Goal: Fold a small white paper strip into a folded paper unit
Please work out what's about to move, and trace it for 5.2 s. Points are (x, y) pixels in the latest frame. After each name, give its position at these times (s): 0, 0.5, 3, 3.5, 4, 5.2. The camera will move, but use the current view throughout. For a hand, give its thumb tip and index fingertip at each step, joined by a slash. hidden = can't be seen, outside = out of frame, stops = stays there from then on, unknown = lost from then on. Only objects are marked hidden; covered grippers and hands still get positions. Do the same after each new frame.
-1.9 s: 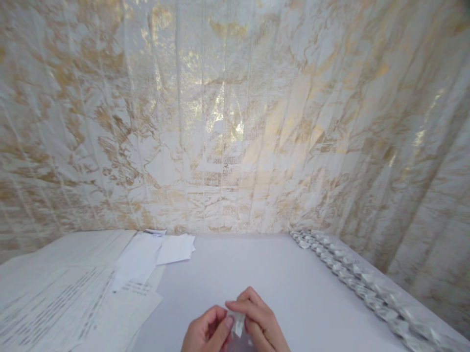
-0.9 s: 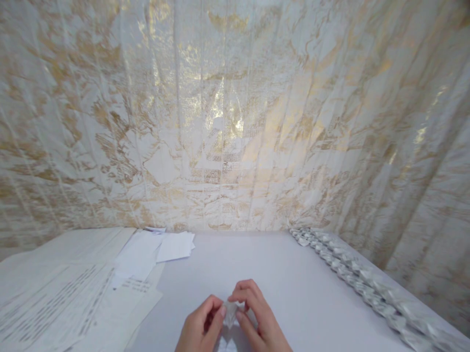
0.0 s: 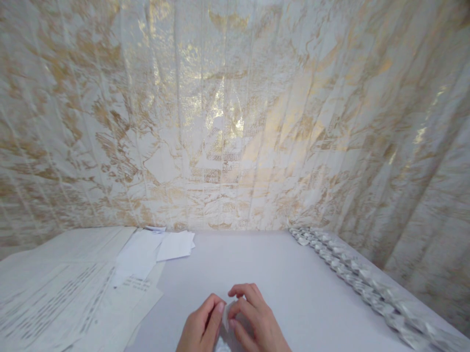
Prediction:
small folded white paper: (226, 315) (238, 316) (234, 320) (235, 324) (231, 309) (234, 315)
right hand: (237, 321)/(229, 324) (235, 329)/(228, 300) (233, 314)/(231, 310) (230, 312)/(236, 312) (236, 307)/(238, 307) (236, 303)/(233, 317)

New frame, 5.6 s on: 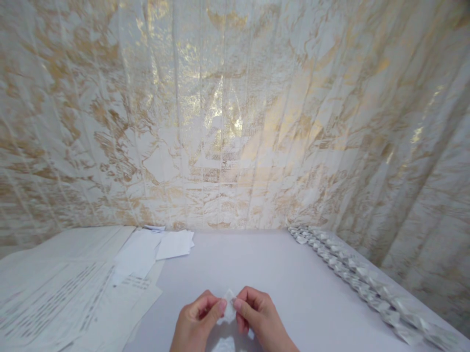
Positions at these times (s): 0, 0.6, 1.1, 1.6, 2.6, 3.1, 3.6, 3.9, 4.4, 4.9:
small folded white paper: (229, 307) (230, 297) (230, 300) (230, 308) (230, 319) (231, 305) (230, 312) (227, 306) (230, 309) (231, 310)
left hand: (227, 297)/(221, 321) (226, 296)/(226, 292) (223, 299)/(225, 301) (226, 301)/(225, 309) (228, 305)/(219, 313) (226, 299)/(216, 310) (230, 301)/(233, 316) (227, 295)/(234, 307) (230, 299)/(238, 328) (235, 307)/(237, 332)
right hand: (233, 297)/(237, 314) (236, 298)/(233, 293) (234, 308)/(231, 300) (235, 300)/(235, 308) (230, 308)/(226, 299) (230, 311)/(233, 306) (239, 326)/(229, 314) (238, 325)/(224, 312) (234, 304)/(239, 315) (234, 303)/(237, 301)

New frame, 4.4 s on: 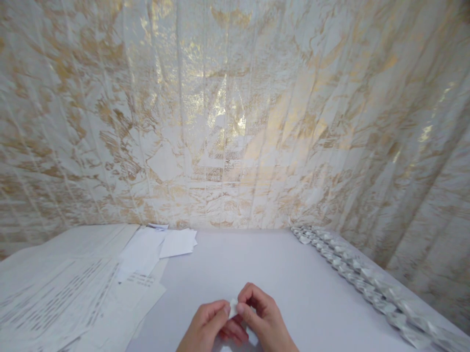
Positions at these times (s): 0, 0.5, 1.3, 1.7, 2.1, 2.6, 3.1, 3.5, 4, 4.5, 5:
small folded white paper: (234, 308) (235, 309) (235, 306) (234, 304) (237, 304) (234, 312) (232, 308) (235, 315) (237, 308) (234, 312) (236, 318)
left hand: (234, 299)/(242, 327) (239, 306)/(240, 331) (239, 308)/(233, 318) (235, 304)/(231, 318) (236, 307)/(236, 309) (234, 304)/(235, 304) (236, 307)/(234, 298) (240, 316)/(234, 305) (236, 306)/(232, 310) (233, 303)/(228, 311) (236, 307)/(229, 315)
right hand: (238, 303)/(242, 314) (238, 302)/(240, 301) (238, 301)/(233, 304) (232, 309)/(230, 295) (235, 306)/(230, 301) (235, 309)/(224, 311) (236, 305)/(227, 304) (238, 305)/(238, 307) (239, 300)/(237, 306) (238, 303)/(236, 304) (234, 307)/(239, 301)

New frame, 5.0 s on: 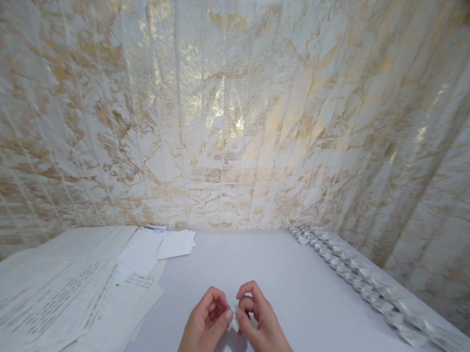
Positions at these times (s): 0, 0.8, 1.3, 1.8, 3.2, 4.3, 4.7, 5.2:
small folded white paper: (234, 319) (229, 310) (231, 314) (231, 314) (231, 312) (234, 309) stops
left hand: (234, 307)/(227, 316) (232, 298)/(227, 320) (233, 303)/(229, 318) (236, 304)/(232, 322) (231, 306)/(229, 311) (234, 305)/(231, 319) (231, 303)/(230, 320) (230, 301)/(232, 318)
right hand: (233, 307)/(238, 302) (237, 322)/(231, 315) (238, 321)/(233, 325) (231, 310)/(236, 314) (231, 307)/(233, 314) (227, 308)/(232, 323) (229, 305)/(232, 325) (230, 306)/(234, 319)

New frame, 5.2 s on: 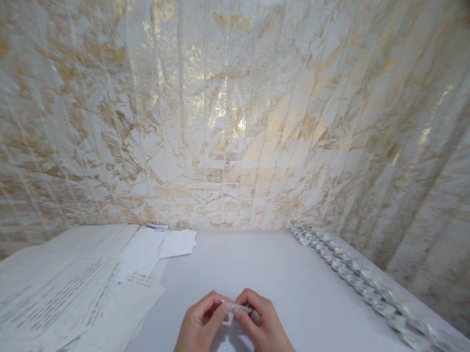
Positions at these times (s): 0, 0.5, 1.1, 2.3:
small folded white paper: (236, 308) (232, 309) (235, 297) (230, 313)
left hand: (231, 301)/(232, 318) (226, 299)/(228, 326) (226, 298)/(228, 301) (225, 313)/(223, 307)
right hand: (231, 306)/(235, 319) (233, 307)/(234, 323) (240, 302)/(233, 296) (243, 314)/(231, 297)

